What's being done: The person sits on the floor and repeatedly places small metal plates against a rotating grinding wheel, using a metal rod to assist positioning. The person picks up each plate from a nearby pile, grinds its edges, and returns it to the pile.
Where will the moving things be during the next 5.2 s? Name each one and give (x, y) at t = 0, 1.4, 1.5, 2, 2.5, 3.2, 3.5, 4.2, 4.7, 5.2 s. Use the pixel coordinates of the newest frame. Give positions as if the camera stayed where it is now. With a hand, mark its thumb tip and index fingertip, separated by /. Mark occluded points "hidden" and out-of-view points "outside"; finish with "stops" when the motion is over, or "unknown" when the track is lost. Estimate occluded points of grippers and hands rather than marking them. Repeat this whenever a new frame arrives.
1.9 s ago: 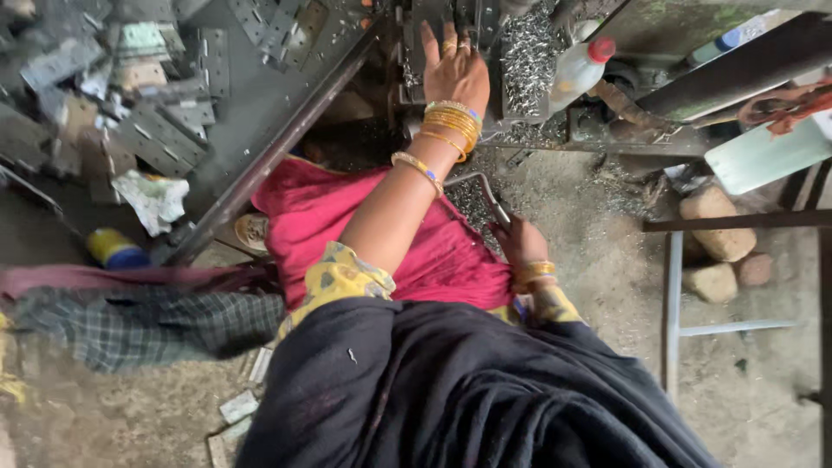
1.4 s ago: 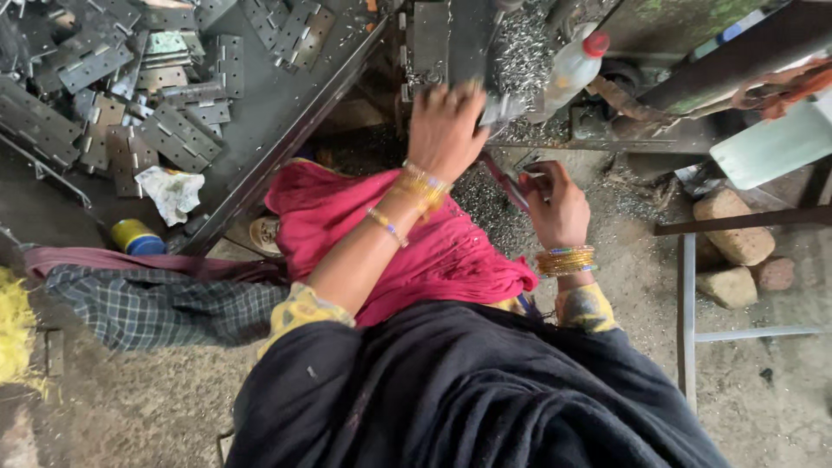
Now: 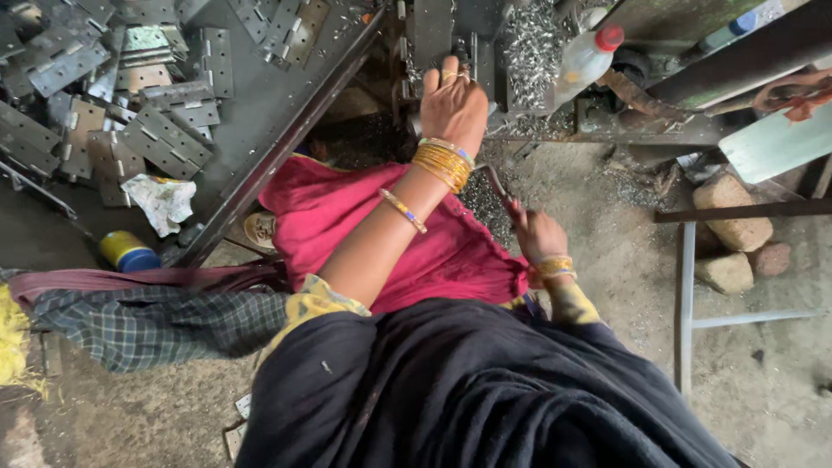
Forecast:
bent metal lever handle: (502, 192) (499, 203) (502, 185) (525, 207) (525, 207) (505, 201) (508, 190) (497, 196) (505, 186) (505, 184)
steel hinge with holes: (465, 58) (463, 53) (463, 27) hidden hidden hidden hidden hidden hidden hidden
steel hinge with holes: (295, 30) (295, 30) (295, 30) (307, 35) (318, 40) (468, 68) (462, 69) (455, 56) (463, 31) (460, 86)
left hand: (474, 94)/(470, 98) (469, 78)/(471, 44) (463, 75)/(457, 55) (314, 72)/(302, 56) (360, 56)/(353, 31) (474, 108)/(472, 108) (472, 106)/(468, 104) (469, 91)/(468, 81) (469, 73)/(467, 63) (467, 144)/(462, 98)
right hand: (520, 190)/(516, 214) (513, 206)/(517, 227) (519, 208)/(521, 220) (581, 216)/(569, 203) (581, 180)/(569, 181) (517, 208)/(521, 212) (529, 206)/(530, 216) (516, 215)/(519, 222) (524, 208)/(526, 218) (529, 185)/(531, 186)

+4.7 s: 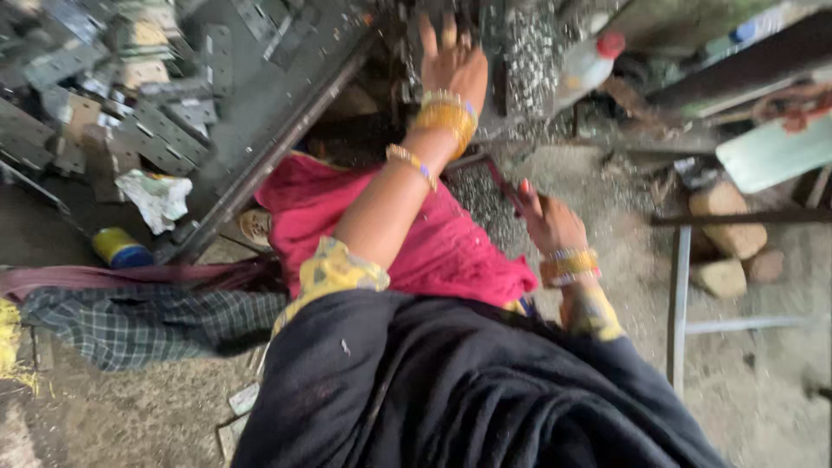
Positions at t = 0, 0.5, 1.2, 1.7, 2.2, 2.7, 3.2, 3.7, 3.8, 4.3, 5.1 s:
bent metal lever handle: (504, 185) (505, 184) (504, 177) (506, 177) (498, 193) (497, 195) (492, 194) (500, 192) (491, 208) (523, 203) (508, 189)
steel hinge with holes: (463, 29) (459, 85) (483, 87) (464, 64) (461, 50) (464, 65) (452, 49) (446, 30) (444, 30) hidden hidden
steel hinge with holes: (257, 17) (257, 17) (257, 17) (257, 17) (257, 17) (257, 17) (257, 17) (257, 17) (257, 17) (322, 44) (412, 81)
left hand: (468, 71)/(466, 61) (467, 143)/(461, 97) (475, 120)/(483, 111) (470, 100)/(468, 109) (468, 91)/(464, 80) (469, 98)/(469, 92) (455, 81)/(453, 76) (455, 61)/(454, 66) (451, 65)/(450, 69) (298, 28)/(264, 20) (394, 86)/(390, 57)
right hand: (523, 207)/(525, 217) (528, 184)/(531, 185) (522, 188)/(526, 182) (530, 193)/(531, 190) (516, 203)/(521, 216) (516, 204)/(516, 222) (506, 202)/(510, 221) (512, 207)/(513, 216) (507, 210)/(509, 220) (569, 197)/(570, 192) (533, 181)/(536, 182)

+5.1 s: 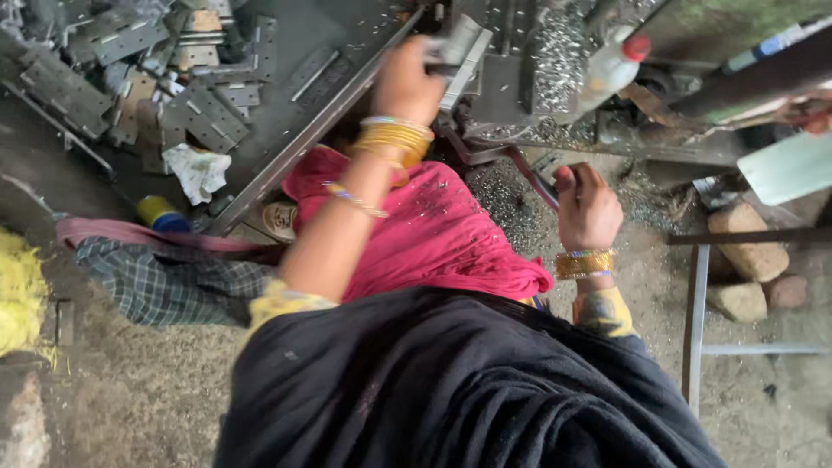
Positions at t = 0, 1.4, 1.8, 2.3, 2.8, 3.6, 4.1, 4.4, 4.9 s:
bent metal lever handle: (536, 179) (533, 193) (533, 187) (530, 183) (530, 186) (528, 193) (531, 178) (529, 195) (532, 198)
steel hinge with holes: (462, 58) (511, 44) (511, 27) (505, 79) (525, 56) (505, 63) (506, 30) (502, 42) hidden
left hand: (435, 75)/(434, 47) (507, 80)/(502, 78) (507, 67)/(502, 64) (501, 117)/(498, 93) (523, 90)/(517, 87) (506, 100)/(501, 93) (508, 81)/(501, 74) (502, 72)/(499, 59) (400, 75)/(402, 51)
right hand: (561, 175)/(563, 177) (548, 203)/(549, 223) (549, 201)/(548, 218) (549, 192)/(554, 196) (546, 194)/(549, 192) (546, 204)/(552, 214) (549, 208)/(550, 220) (541, 210)/(545, 222) (588, 200)/(576, 192)

